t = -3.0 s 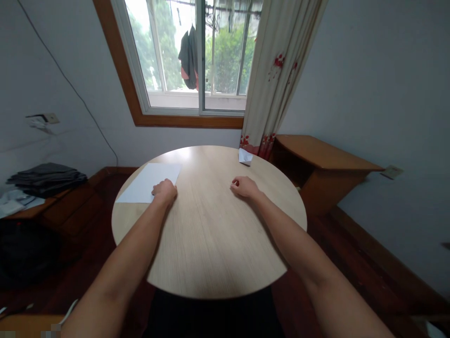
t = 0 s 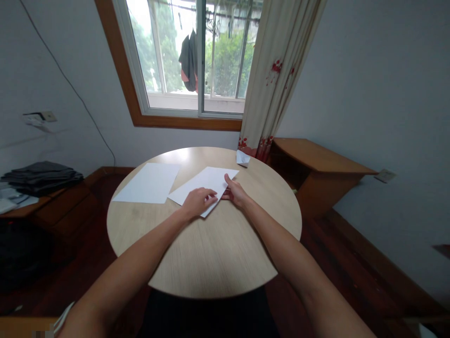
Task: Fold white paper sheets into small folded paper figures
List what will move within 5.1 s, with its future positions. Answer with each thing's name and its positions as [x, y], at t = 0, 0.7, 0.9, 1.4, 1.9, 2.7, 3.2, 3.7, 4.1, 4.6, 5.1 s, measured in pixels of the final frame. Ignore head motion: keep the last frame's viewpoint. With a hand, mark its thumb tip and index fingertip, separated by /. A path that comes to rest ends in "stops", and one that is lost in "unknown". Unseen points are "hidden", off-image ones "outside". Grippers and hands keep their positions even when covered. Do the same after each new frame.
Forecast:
white paper sheet: [205, 187] [223, 168] [221, 171] [213, 186] [225, 197] [213, 200] [221, 195] [217, 198] [220, 202] stops
right hand: [222, 178]/[220, 182] [237, 178]/[240, 174] [235, 180]/[237, 176] [261, 168]/[243, 170] unknown

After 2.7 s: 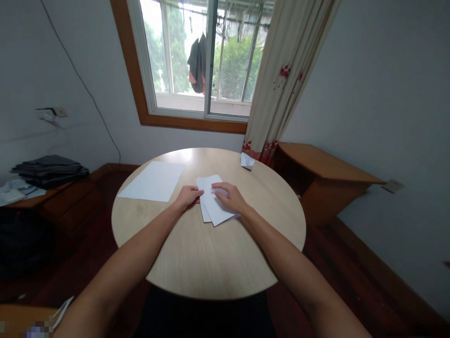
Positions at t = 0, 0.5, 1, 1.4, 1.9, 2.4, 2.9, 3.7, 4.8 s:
white paper sheet: [217, 201] [225, 196] [221, 199] [224, 204] [223, 204] stops
left hand: [208, 191]/[202, 193] [211, 183]/[208, 183] [207, 181]/[201, 170] [210, 184]/[205, 173] [210, 182]/[205, 175] stops
right hand: [218, 193]/[212, 187] [231, 184]/[230, 176] [225, 187]/[226, 181] [231, 179]/[230, 181] [230, 182]/[232, 180] [233, 177]/[233, 179] [238, 174]/[238, 181] stops

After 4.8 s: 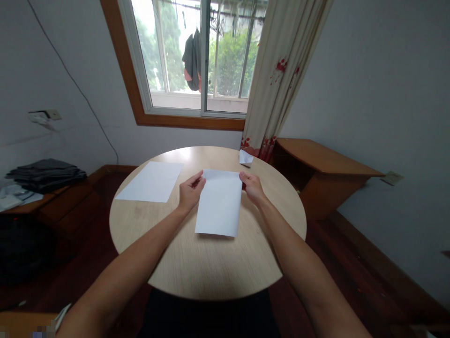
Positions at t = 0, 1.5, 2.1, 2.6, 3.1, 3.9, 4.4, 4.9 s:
white paper sheet: [219, 202] [218, 201] [221, 200] [221, 195] [220, 192] [219, 190] [219, 188] [222, 184]

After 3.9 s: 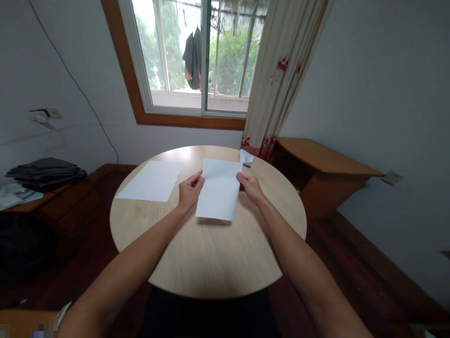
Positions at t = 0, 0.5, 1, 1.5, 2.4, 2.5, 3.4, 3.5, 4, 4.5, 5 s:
white paper sheet: [219, 189] [219, 187] [222, 183] [223, 181] [220, 179] [221, 179] [220, 176] stops

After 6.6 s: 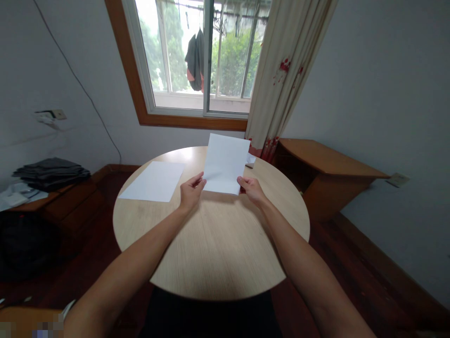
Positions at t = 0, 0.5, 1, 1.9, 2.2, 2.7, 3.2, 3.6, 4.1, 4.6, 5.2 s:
white paper sheet: [226, 165] [224, 164] [227, 161] [226, 157] [227, 157] [225, 155] [223, 154] [222, 154] [222, 155] [226, 165] [218, 191]
left hand: [207, 181]/[203, 173] [206, 180]/[202, 172] [208, 180]/[203, 171] [206, 178]/[202, 170] [205, 178]/[201, 170] [204, 177]/[200, 169] [203, 177]/[199, 169] [202, 177]/[198, 169] [203, 177]/[199, 169] [208, 181]/[204, 176] [210, 185]/[208, 189]
right hand: [238, 177]/[237, 186] [236, 179]/[234, 190] [238, 177]/[235, 187] [235, 177]/[231, 186] [236, 178]/[231, 186] [234, 180]/[232, 187] [234, 181]/[232, 187] [232, 183]/[232, 187] [232, 184]/[229, 185] [238, 180]/[237, 184] [233, 187]/[232, 191]

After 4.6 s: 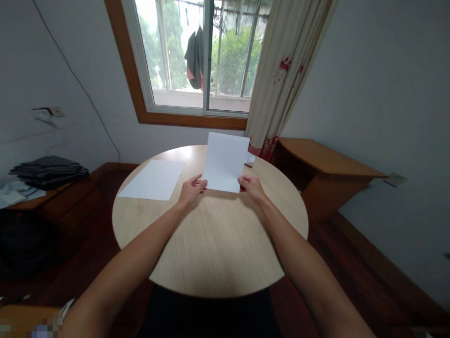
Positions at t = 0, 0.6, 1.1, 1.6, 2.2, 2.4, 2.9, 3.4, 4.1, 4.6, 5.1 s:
white paper sheet: [226, 163] [218, 189] [217, 198] [220, 204] [224, 215] [227, 220] [224, 234] [202, 203] [220, 221] [206, 200] [206, 196]
left hand: [208, 180]/[204, 175] [210, 184]/[208, 187] [213, 189]/[212, 192] [213, 188]/[211, 192] [211, 190]/[209, 194] [212, 193]/[210, 193] [218, 196]/[217, 199] [191, 176]/[191, 179] [212, 189]/[212, 190] [191, 175]/[191, 177] [191, 176]/[190, 177]
right hand: [237, 178]/[237, 183] [233, 186]/[232, 190] [234, 184]/[235, 190] [235, 183]/[235, 188] [232, 185]/[230, 184] [231, 186]/[229, 187] [218, 196]/[219, 198] [223, 198]/[225, 200] [219, 194]/[221, 200] [227, 194]/[229, 199] [236, 188]/[237, 193]

